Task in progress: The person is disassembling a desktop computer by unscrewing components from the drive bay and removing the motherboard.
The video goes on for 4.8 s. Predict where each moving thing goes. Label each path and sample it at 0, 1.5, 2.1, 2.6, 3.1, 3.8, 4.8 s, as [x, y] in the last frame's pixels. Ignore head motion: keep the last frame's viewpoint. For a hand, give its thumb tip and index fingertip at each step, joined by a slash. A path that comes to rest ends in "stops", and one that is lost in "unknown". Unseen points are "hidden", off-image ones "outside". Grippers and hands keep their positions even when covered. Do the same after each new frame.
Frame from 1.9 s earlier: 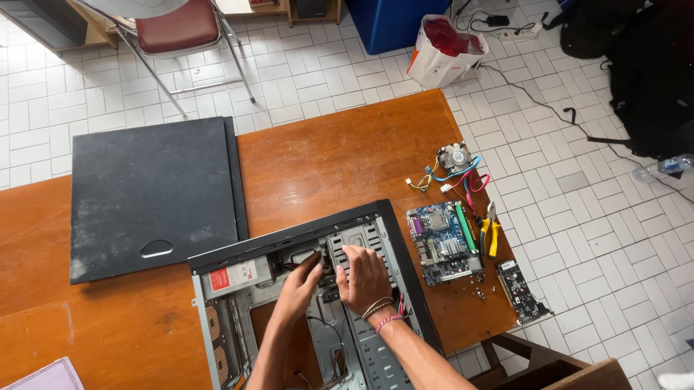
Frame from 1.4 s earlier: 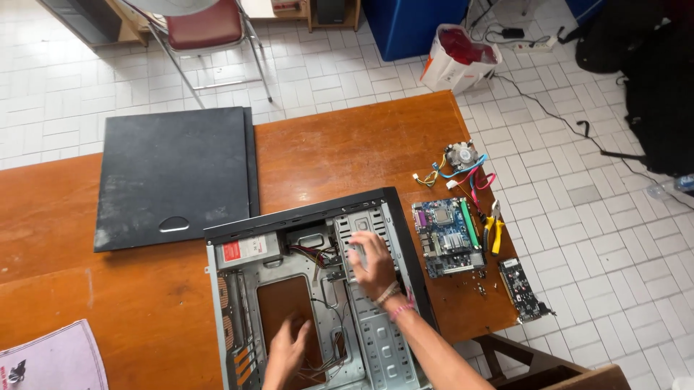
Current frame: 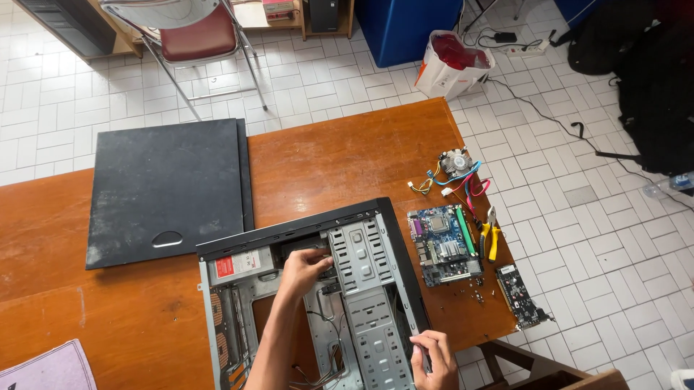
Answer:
power supply cable bundle: [322, 262] [295, 289] stops
thin front panel wires: [323, 368] [308, 375] [312, 380] outside [303, 387] outside [318, 389]
left hand: [334, 260]/[332, 251] [330, 360]/[331, 328] outside/[332, 389] outside [299, 388]/[294, 379] outside/[306, 379] unknown
right hand: [417, 347]/[411, 341] [408, 332]/[427, 311] [409, 332]/[427, 313] [321, 378]/[320, 364] [310, 381]/[308, 380] [331, 367]/[323, 364] [461, 244]/[473, 236]

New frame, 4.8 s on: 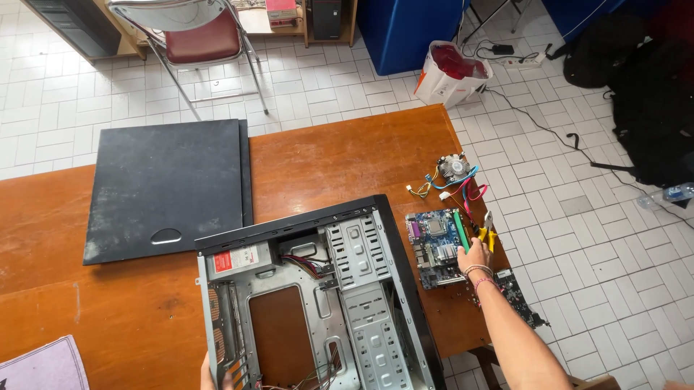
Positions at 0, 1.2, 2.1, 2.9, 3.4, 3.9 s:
blue motherboard: [440, 247] [448, 237] [515, 240] [401, 300] [364, 323] [327, 338]
open computer case: hidden [341, 298] [360, 297] stops
right hand: [460, 246]/[471, 238] [467, 238]/[475, 233] [547, 256]/[566, 256] [433, 306]/[447, 301] [383, 323]/[382, 316] [370, 318]/[362, 310]

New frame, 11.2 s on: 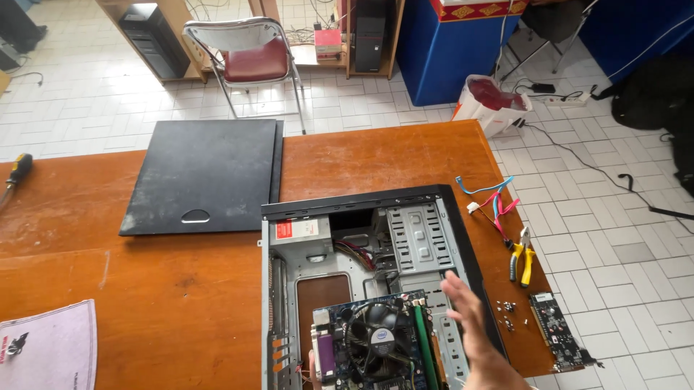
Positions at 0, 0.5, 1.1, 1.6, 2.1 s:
blue motherboard: hidden [372, 351] [393, 356] [383, 379] [385, 387]
CPU cooler fan: hidden [380, 349] [397, 357] [388, 382] outside
right hand: [451, 313]/[444, 283] [430, 356]/[412, 324] [421, 372]/[435, 333] [432, 386]/[443, 328] outside/[427, 350]

